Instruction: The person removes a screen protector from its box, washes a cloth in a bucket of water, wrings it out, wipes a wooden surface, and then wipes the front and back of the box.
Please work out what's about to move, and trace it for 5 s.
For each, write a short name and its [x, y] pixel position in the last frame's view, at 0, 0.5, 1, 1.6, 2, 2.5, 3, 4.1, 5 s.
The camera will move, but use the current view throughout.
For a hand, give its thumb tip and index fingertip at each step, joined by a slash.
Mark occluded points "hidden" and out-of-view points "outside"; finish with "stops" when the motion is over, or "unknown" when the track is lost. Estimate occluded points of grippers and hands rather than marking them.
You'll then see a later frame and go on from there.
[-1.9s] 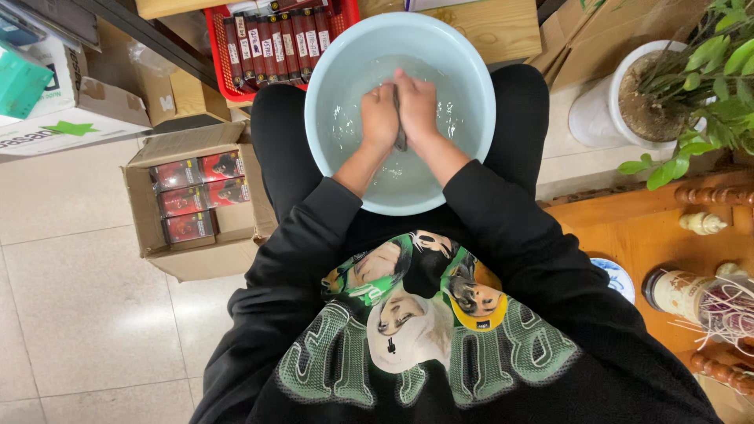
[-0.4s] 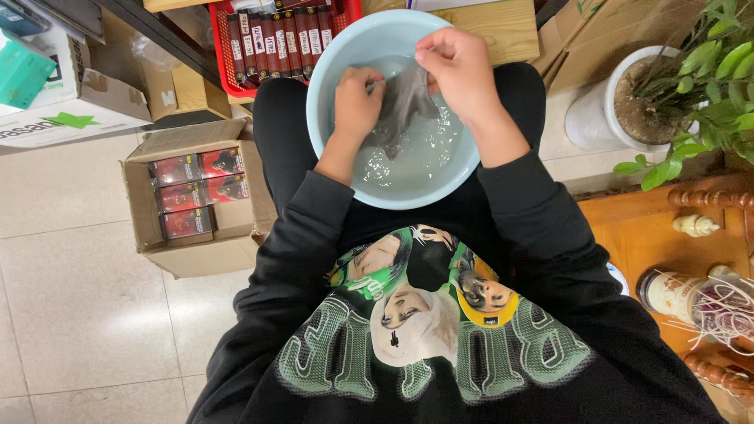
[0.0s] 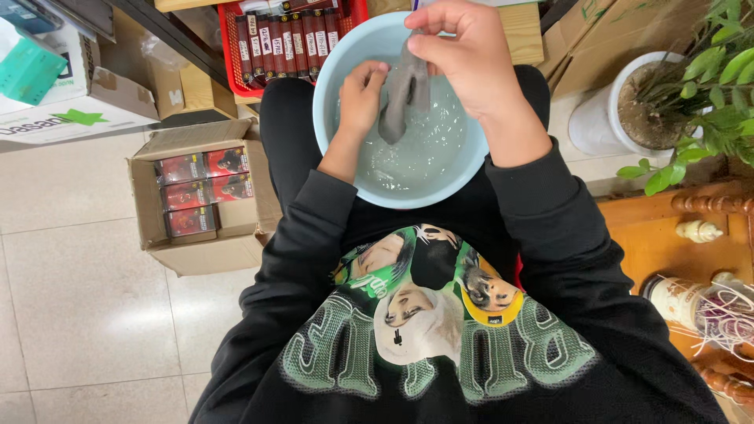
gray cloth: [403, 92] [395, 136] [407, 119] [433, 62] [413, 87] [411, 93] [425, 134] [395, 106] [409, 52]
left hand: [386, 68]/[393, 77] [392, 106]/[396, 97] [389, 82]/[403, 69] [421, 102]/[418, 70] [385, 83]/[391, 54] [402, 85]/[407, 58] [404, 115]/[429, 93] [391, 131]/[392, 131] [404, 72]/[387, 76]
right hand: [412, 50]/[407, 36] [397, 123]/[390, 114] [420, 77]/[403, 75] [455, 13]/[473, 13] [457, 95]/[448, 80] [392, 118]/[400, 72] [396, 140]/[407, 142] [397, 120]/[402, 101] [440, 3]/[468, 25]

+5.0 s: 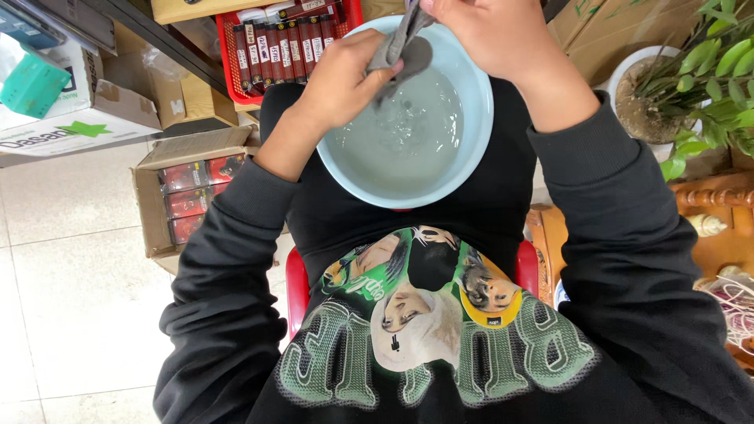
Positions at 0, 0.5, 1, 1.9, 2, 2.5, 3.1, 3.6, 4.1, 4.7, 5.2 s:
gray cloth: [403, 49] [416, 71] [416, 73] [394, 121] [396, 114] [396, 115] [401, 114] [407, 132] [401, 134] [394, 109] [401, 125]
left hand: [399, 69]/[383, 75] [386, 71]/[356, 79] [372, 89]/[345, 85] [365, 119]/[361, 128] [371, 99]/[368, 105] [391, 65]/[377, 80] [388, 82]/[370, 103] [403, 77]/[400, 99] [391, 71]/[392, 96] [382, 95]/[388, 91] [396, 66]/[403, 89]

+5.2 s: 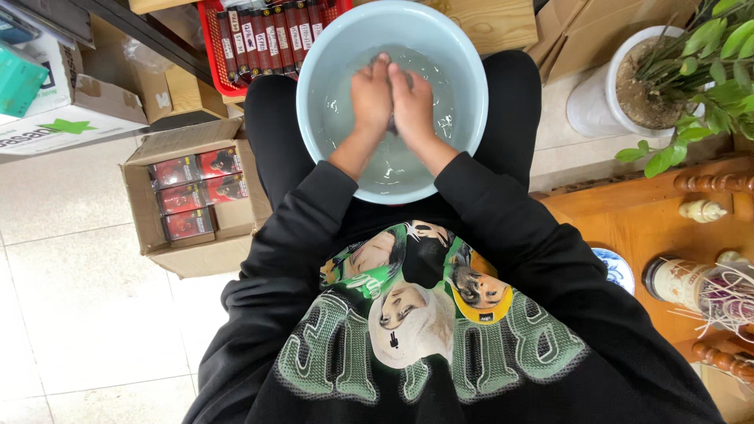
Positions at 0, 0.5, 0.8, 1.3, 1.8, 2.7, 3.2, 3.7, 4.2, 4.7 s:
gray cloth: [392, 115] [400, 119] [385, 102] [384, 102] [398, 128] [393, 96] [389, 102] [408, 66] [413, 26] [394, 55]
left hand: [385, 53]/[394, 77] [393, 73]/[393, 101] [368, 72]/[355, 92] [362, 96]/[371, 75] [385, 57]/[401, 70] [369, 90]/[379, 46] [387, 124]/[384, 88] [428, 119]/[412, 49] [408, 68]/[405, 55] [377, 51]/[389, 22]
right hand: [391, 67]/[385, 84] [403, 54]/[402, 83] [399, 89]/[410, 98] [401, 77]/[412, 89] [392, 56]/[386, 80] [386, 66]/[418, 74] [398, 107]/[393, 101] [389, 25]/[408, 37] outside [416, 104]/[411, 98]

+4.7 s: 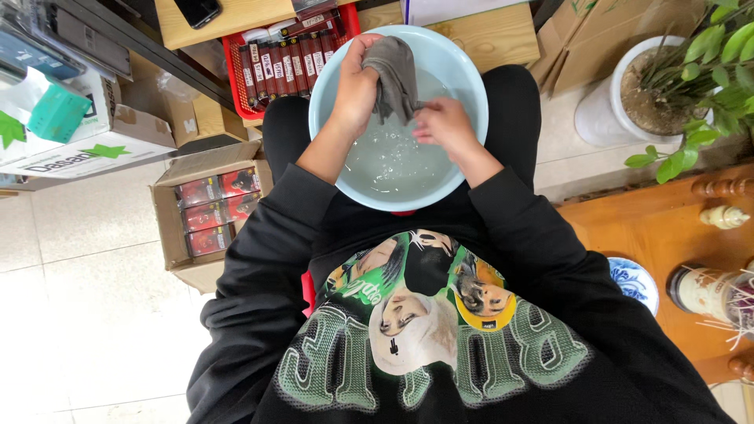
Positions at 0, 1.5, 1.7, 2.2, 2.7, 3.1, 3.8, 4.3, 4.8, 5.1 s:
gray cloth: [394, 77] [414, 129] [410, 123] [402, 118] [394, 112] [388, 108] hidden hidden hidden hidden
left hand: [378, 74]/[388, 48] [384, 135]/[415, 101] [385, 92]/[406, 71] [375, 104]/[387, 89] [384, 121]/[389, 116] [397, 132]/[386, 121] [391, 82]/[416, 48] [362, 91]/[371, 93] [396, 109]/[377, 96] [401, 112]/[367, 98]
right hand: [417, 120]/[414, 115] [400, 141]/[391, 133] [390, 140]/[394, 128] [392, 107]/[400, 107] [399, 100]/[398, 98] [394, 95]/[395, 95] [397, 141]/[409, 109] [395, 87]/[392, 91] [375, 59]/[383, 62] [390, 58]/[394, 77]

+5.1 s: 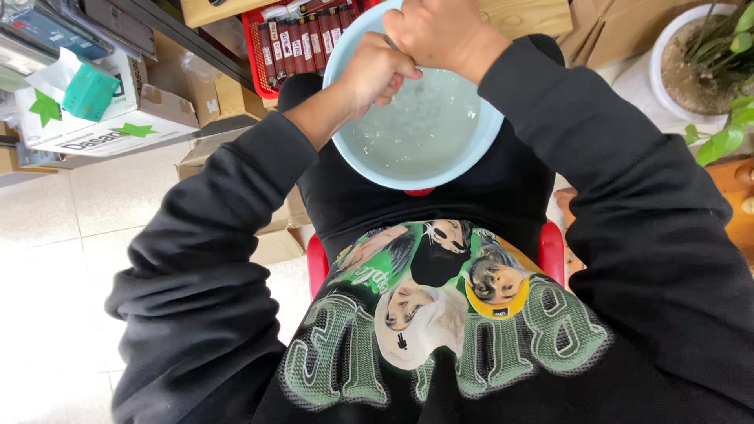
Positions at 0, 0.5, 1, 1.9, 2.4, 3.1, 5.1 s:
gray cloth: hidden hidden hidden hidden hidden [412, 68] [403, 22]
left hand: [419, 80]/[384, 64] [414, 105]/[407, 97] [427, 88]/[432, 56] [406, 78]/[399, 69] [417, 75]/[402, 73] [407, 56]/[401, 68] [404, 55]/[408, 68]
right hand: [408, 21]/[412, 42] [404, 88]/[406, 78] [413, 126]/[425, 112] [406, 30]/[406, 38] [402, 31]/[397, 5] [404, 96]/[419, 63] outside

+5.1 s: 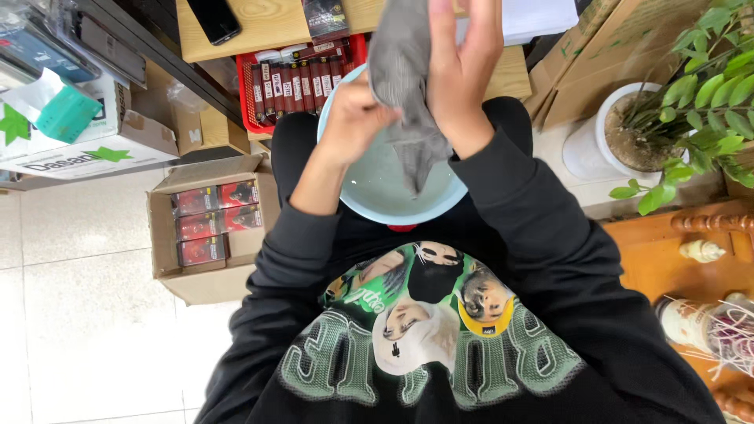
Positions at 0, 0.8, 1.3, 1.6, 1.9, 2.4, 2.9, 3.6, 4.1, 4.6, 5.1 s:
gray cloth: [406, 88] [426, 80] [458, 92] [392, 84] [402, 74] [412, 72] [393, 124] [408, 80] [355, 78] [306, 171] [358, 246]
left hand: [405, 114]/[405, 124] [424, 98]/[414, 92] [446, 131]/[463, 103] [369, 95]/[396, 73] [399, 122]/[428, 98] [424, 136]/[434, 81] [337, 130]/[331, 86] [412, 137]/[399, 61] [360, 116]/[366, 90] [283, 148]/[287, 141] [363, 221]/[364, 229]
right hand: [445, 3]/[445, 1] [434, 82]/[437, 106] [392, 98]/[398, 70] [397, 98]/[393, 88] [416, 116]/[419, 41] [428, 116]/[405, 94] [364, 180]/[341, 151] [413, 126]/[398, 101] [369, 119]/[347, 77] [445, 78]/[468, 73] [444, 102]/[472, 81]

